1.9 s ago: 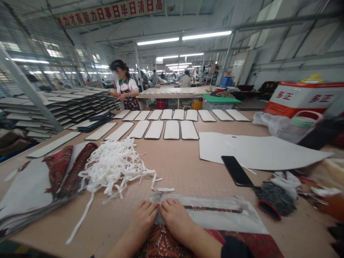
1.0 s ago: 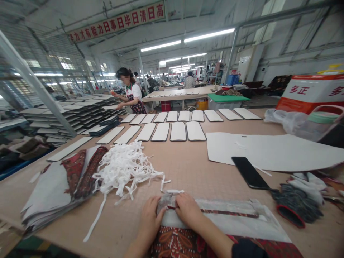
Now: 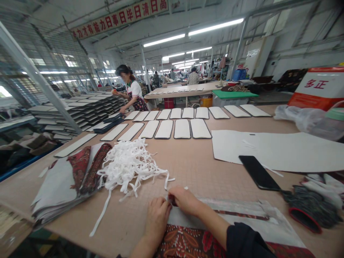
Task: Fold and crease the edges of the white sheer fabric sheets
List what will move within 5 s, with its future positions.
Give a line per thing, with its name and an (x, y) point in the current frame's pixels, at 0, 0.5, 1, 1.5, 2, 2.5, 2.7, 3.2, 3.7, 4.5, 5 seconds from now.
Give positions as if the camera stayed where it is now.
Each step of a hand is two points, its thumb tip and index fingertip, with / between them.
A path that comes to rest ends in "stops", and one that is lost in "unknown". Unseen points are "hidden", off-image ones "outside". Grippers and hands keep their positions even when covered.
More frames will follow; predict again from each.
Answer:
red floral fabric piece with white sheer edge: (220, 231) (222, 231) (222, 231) (223, 227) (221, 231) (235, 257) hidden hidden hidden hidden hidden
red oval-patterned fabric piece with white sheer edge: hidden hidden hidden hidden hidden (217, 215) (219, 225) (222, 225) (223, 222) stops
narrow white tape strip: (182, 185) (182, 185) (182, 185) (182, 185) (182, 185) (182, 185) (182, 185) (182, 185) (182, 185) (202, 177) (216, 172)
left hand: (168, 205)/(169, 207) (168, 209)/(171, 207) (166, 209)/(172, 204) (167, 207)/(175, 203) (186, 204)/(188, 203) (200, 246)/(199, 247) outside (208, 216)/(209, 206) (179, 206)/(180, 204) (164, 181)/(164, 171) (152, 172)/(157, 167)
right hand: (174, 198)/(169, 200) (172, 198)/(170, 200) (172, 197)/(170, 197) (178, 205)/(177, 204) (245, 215)/(239, 212) (258, 236)/(249, 230) (233, 215)/(226, 213) (227, 214)/(222, 214) (257, 208)/(248, 208) (188, 183)/(186, 185) (231, 175)/(234, 178)

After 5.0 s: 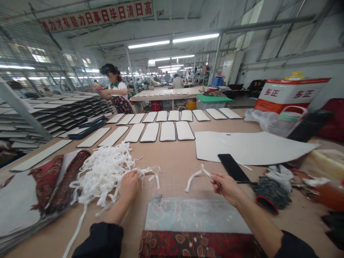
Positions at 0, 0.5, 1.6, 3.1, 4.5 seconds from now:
red floral fabric piece with white sheer edge: hidden hidden (199, 231) (195, 243) outside
narrow white tape strip: (198, 173) (200, 188) (185, 195) (183, 199) (198, 231)
left hand: (136, 180)/(142, 173) (195, 193)/(201, 203) (166, 186)/(167, 187) (179, 209)/(180, 207) (162, 234)/(164, 236)
right hand: (210, 175)/(213, 177) (199, 184)/(201, 181) (207, 202)/(207, 205) (194, 197)/(189, 198) (232, 241)/(231, 242)

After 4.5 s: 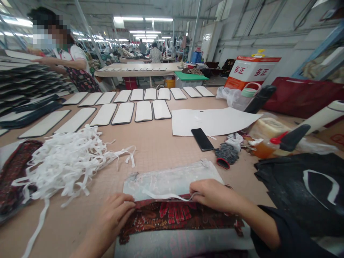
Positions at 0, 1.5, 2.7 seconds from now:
red floral fabric piece with white sheer edge: (177, 219) (174, 229) (174, 229)
narrow white tape strip: (168, 196) (173, 184) (164, 180)
left hand: (133, 209)/(136, 209) (164, 193)/(169, 194) (131, 185)/(131, 188)
right hand: (193, 196)/(192, 198) (176, 167)/(176, 166) (186, 174)/(185, 172)

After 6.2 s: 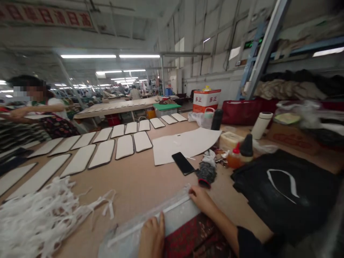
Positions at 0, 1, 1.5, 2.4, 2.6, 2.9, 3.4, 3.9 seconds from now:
narrow white tape strip: (152, 217) (152, 218) (152, 219) (158, 215) stops
left hand: (157, 232)/(163, 216) (157, 228)/(166, 214) (138, 241)/(148, 228) (191, 196)/(188, 196) (191, 196)/(190, 197) (191, 196)/(191, 198) (190, 197)/(191, 199) (189, 200)/(192, 197)
right hand: (193, 197)/(190, 198) (196, 195)/(192, 193) (189, 211)/(182, 210) (198, 194)/(197, 191) (198, 194)/(191, 183) (199, 192)/(191, 181) (196, 193)/(189, 185) (194, 190)/(194, 193)

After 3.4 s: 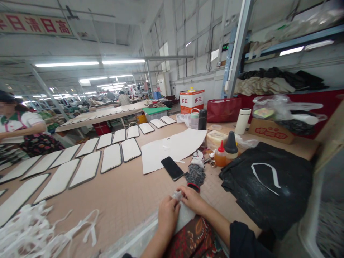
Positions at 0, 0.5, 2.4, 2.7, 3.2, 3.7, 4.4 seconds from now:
red oval-patterned fabric piece with white sheer edge: (161, 239) (161, 237) (159, 239) (154, 245) (148, 250) (148, 251) (151, 251)
left hand: (178, 205)/(179, 206) (177, 208)/(180, 204) (164, 222)/(167, 222) (141, 240)/(146, 242) (128, 249)/(134, 248) (130, 248)/(134, 245) (124, 254)/outside
right hand: (184, 199)/(177, 192) (182, 196)/(182, 199) (181, 213)/(175, 213) (182, 214)/(176, 215) (152, 231)/(150, 235) (153, 226)/(152, 227) (168, 227)/(168, 229)

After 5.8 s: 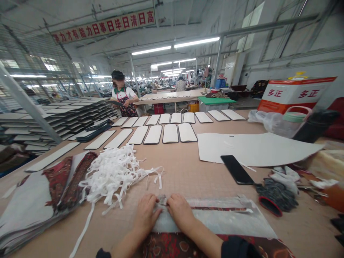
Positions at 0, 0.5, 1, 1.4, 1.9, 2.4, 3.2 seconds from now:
left hand: (158, 208)/(159, 203) (158, 213)/(161, 211) (157, 218)/(162, 210) (157, 209)/(159, 212) (157, 214)/(163, 207) (156, 211)/(159, 205) (156, 207)/(154, 202)
right hand: (169, 205)/(168, 206) (167, 203)/(166, 206) (166, 204)/(166, 205) (164, 210)/(165, 211) (190, 216)/(188, 214) (174, 207)/(171, 209) (165, 202)/(159, 204)

